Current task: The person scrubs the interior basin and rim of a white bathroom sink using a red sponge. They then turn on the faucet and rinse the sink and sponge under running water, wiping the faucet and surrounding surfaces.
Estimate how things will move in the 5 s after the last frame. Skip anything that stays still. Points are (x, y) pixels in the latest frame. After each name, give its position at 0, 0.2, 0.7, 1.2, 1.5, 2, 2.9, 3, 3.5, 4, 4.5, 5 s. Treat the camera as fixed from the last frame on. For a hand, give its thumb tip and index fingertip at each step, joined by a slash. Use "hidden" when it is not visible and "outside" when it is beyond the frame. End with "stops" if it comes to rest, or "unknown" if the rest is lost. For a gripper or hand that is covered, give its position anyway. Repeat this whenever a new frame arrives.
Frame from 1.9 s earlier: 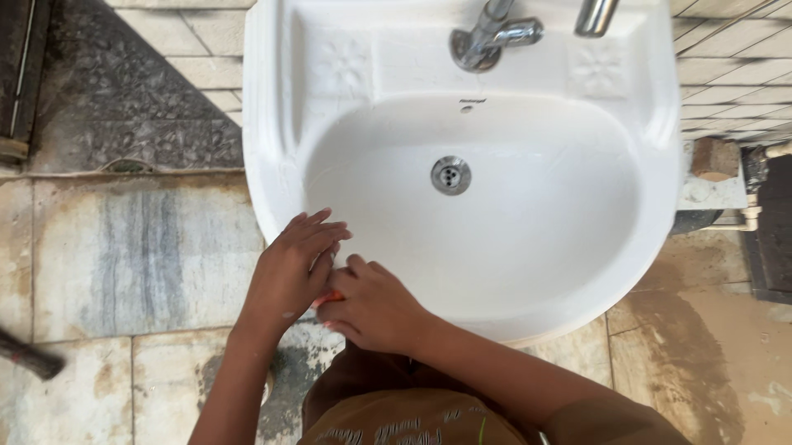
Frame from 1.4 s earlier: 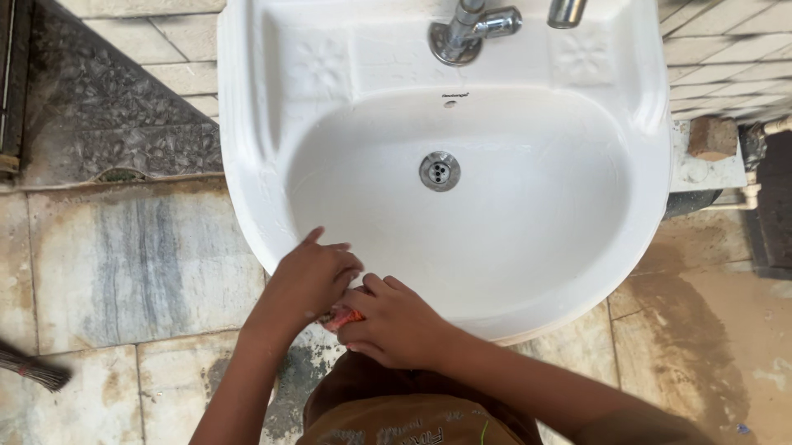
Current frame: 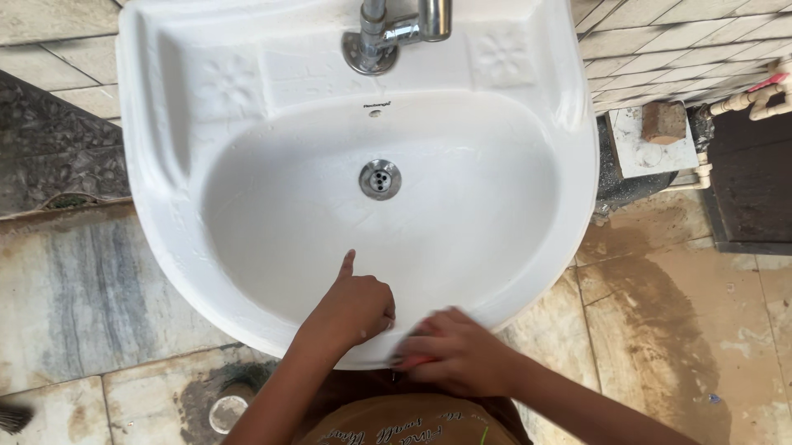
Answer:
red sponge: (412, 358) (488, 323) (527, 254) (568, 196) (578, 140) (578, 108) (469, 45) (452, 50) (435, 83) (424, 77) (452, 82) (439, 95)
left hand: (384, 322)/(382, 324) (417, 334)/(416, 321) (464, 320)/(462, 299) (489, 311)/(468, 286) (508, 309)/(499, 263) (491, 160)/(498, 105) (458, 143)/(458, 95) (440, 137)/(438, 89) (415, 145)/(415, 107) (403, 151)/(403, 109) (313, 142)/(303, 104) (273, 145)/(273, 113)
right hand: (428, 379)/(421, 377) (492, 341)/(486, 341) (514, 258)/(510, 251) (547, 202)/(544, 192) (569, 129)/(571, 117) (578, 105)/(581, 81) (459, 48)/(467, 19) (449, 60)/(453, 36) (440, 84)/(440, 53) (434, 101)/(424, 71) (466, 91)/(461, 60) (432, 106)/(425, 88)

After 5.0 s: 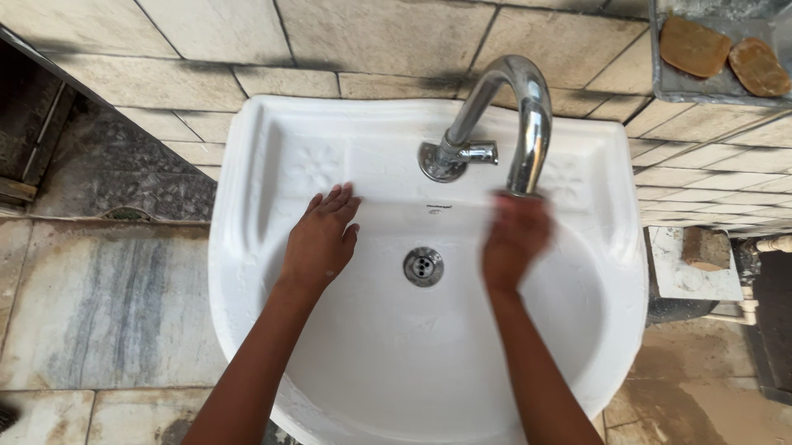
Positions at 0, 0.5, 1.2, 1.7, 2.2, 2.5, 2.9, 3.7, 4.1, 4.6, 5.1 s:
red sponge: (505, 204) (503, 208) (364, 166) (342, 151) (332, 157) (352, 183) (347, 191) (255, 160) (245, 153) (355, 116) (357, 175)
left hand: (351, 226)/(358, 199) (353, 226)/(359, 196) (272, 234)/(250, 187) (276, 234)/(249, 181) (279, 227)/(258, 176) (280, 228)/(244, 176) (275, 233)/(244, 180) (254, 262)/(254, 250) (266, 269)/(260, 251) (279, 231)/(256, 191) (283, 232)/(256, 192)
right hand: (497, 212)/(494, 196) (501, 225)/(496, 197) (370, 176)/(362, 153) (344, 167)/(337, 143) (331, 171)/(321, 156) (360, 197)/(345, 190) (348, 200)/(335, 195) (261, 192)/(240, 188) (245, 180)/(240, 175) (356, 127)/(349, 108) (361, 188)/(351, 177)

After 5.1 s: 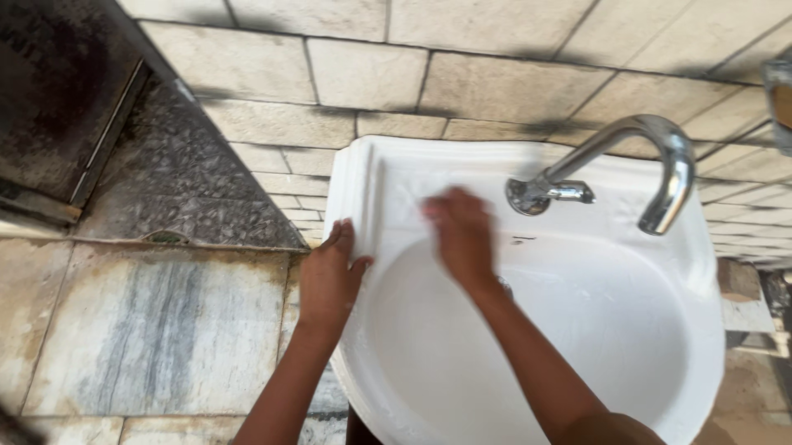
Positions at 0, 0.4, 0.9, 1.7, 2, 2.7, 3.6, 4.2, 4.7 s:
red sponge: (436, 208) (543, 228) (507, 223) (512, 210) (502, 198) (510, 199) (506, 188) (497, 184) (504, 182)
left hand: (368, 259)/(345, 221) (436, 228)/(435, 199) (500, 245)/(479, 207) (504, 220)/(503, 189) (496, 210)/(494, 189) (501, 207)/(503, 186) (501, 193)/(499, 182) (491, 187)/(487, 183) (498, 189)/(492, 193)
right hand: (438, 220)/(430, 209) (527, 231)/(543, 211) (507, 227)/(526, 201) (544, 226)/(569, 200) (543, 228)/(556, 207) (543, 233)/(545, 218) (537, 239)/(542, 210) (539, 240)/(543, 209) (535, 246)/(543, 214)

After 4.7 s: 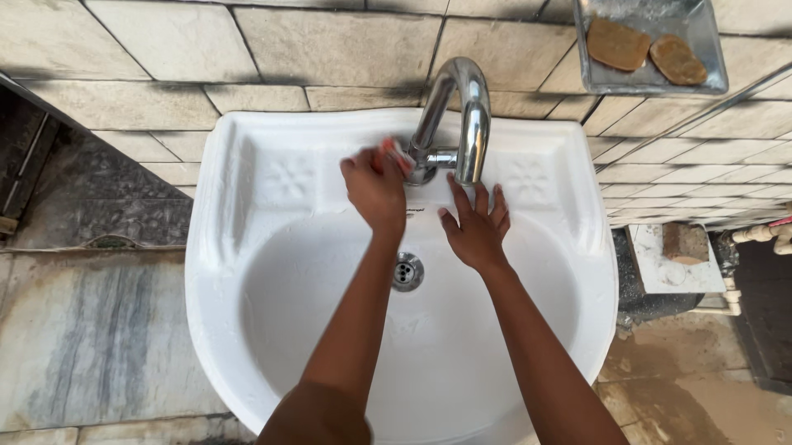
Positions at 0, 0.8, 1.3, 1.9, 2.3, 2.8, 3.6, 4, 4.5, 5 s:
red sponge: (394, 153) (477, 212) (450, 172) (442, 162) (438, 180) (444, 158) (443, 172) (440, 178) (446, 158) (443, 166)
chrome gooseneck faucet: (453, 116) (445, 106) (432, 107) (432, 110) (434, 115) (437, 113) (439, 119) stops
left hand: (387, 161)/(385, 166) (445, 115)/(487, 79) (395, 40)/(447, 47) (411, 66)/(423, 58) (414, 63)/(428, 57) (416, 63)/(434, 57) (414, 59)/(431, 58) (416, 61)/(435, 61) (414, 68)/(432, 66) (410, 69)/(428, 64)
right hand: (439, 217)/(447, 184) (485, 210)/(486, 201) (445, 170)/(457, 157) (437, 167)/(443, 150) (437, 178)/(442, 161) (445, 160)/(449, 144) (439, 171)/(439, 162) (435, 177)/(439, 164) (447, 159)/(450, 144) (442, 168)/(442, 158)

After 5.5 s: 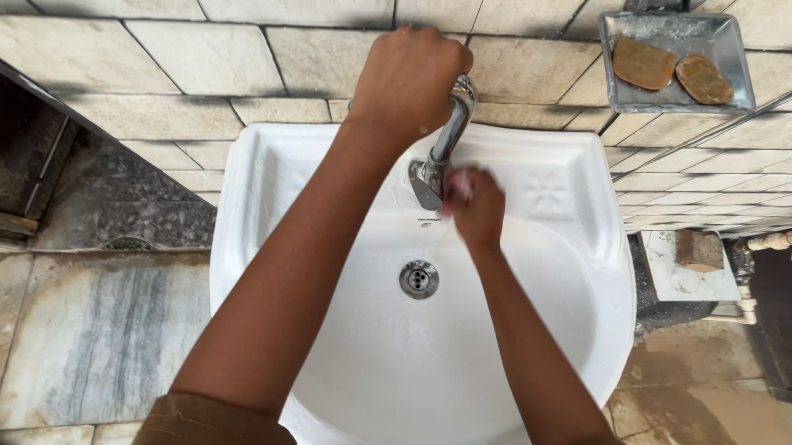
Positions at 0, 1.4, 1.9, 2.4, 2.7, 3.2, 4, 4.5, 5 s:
red sponge: (457, 188) (510, 178) (494, 186) (470, 222) (463, 222) (476, 225) (460, 229) (438, 221) (467, 190)
chrome gooseneck faucet: (450, 131) (465, 130) (445, 143) (427, 134) (430, 132) (434, 139) stops
left hand: (428, 81)/(451, 77) (445, 195)/(459, 171) (452, 191)/(465, 166) (451, 203)/(464, 187) (455, 207)/(464, 190) (459, 204)/(464, 189) (459, 205)/(458, 193) (463, 208)/(462, 199) (453, 210)/(445, 210)
right hand: (458, 184)/(457, 173) (497, 183)/(501, 153) (481, 185)/(490, 169) (467, 219)/(469, 203) (459, 218)/(465, 204) (465, 211)/(473, 202) (455, 226)/(456, 210) (422, 209)/(428, 191) (478, 197)/(466, 178)

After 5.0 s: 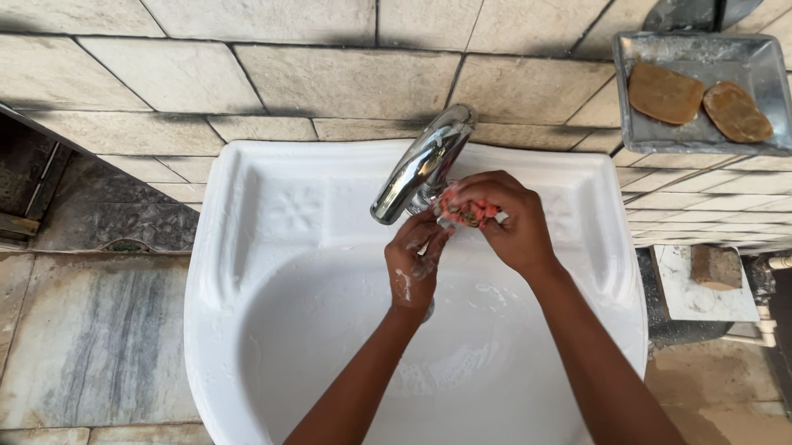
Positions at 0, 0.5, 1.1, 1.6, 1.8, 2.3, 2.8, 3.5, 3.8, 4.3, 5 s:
red sponge: (468, 209) (480, 196) (480, 198) (481, 206) (479, 201) (474, 198) (440, 266) (444, 222) (440, 212) (437, 232) (437, 222)
chrome gooseneck faucet: (427, 161) (430, 164) (428, 160) (430, 160) (433, 163) (433, 163) (432, 155) (453, 169) (450, 163) (444, 173) (445, 167)
left hand: (452, 231)/(444, 230) (453, 231)/(433, 211) (454, 230)/(436, 212) (452, 231)/(440, 215) (452, 229)/(436, 214) (452, 232)/(435, 218) (444, 272)/(434, 260) (425, 237)/(423, 212) (427, 219)/(423, 194) (439, 233)/(437, 227) (434, 228)/(435, 224)
right hand: (480, 216)/(466, 196) (467, 202)/(462, 197) (470, 206)/(466, 199) (473, 212)/(469, 199) (471, 207)/(464, 186) (473, 208)/(462, 193) (454, 267)/(460, 227) (476, 212)/(464, 193) stops

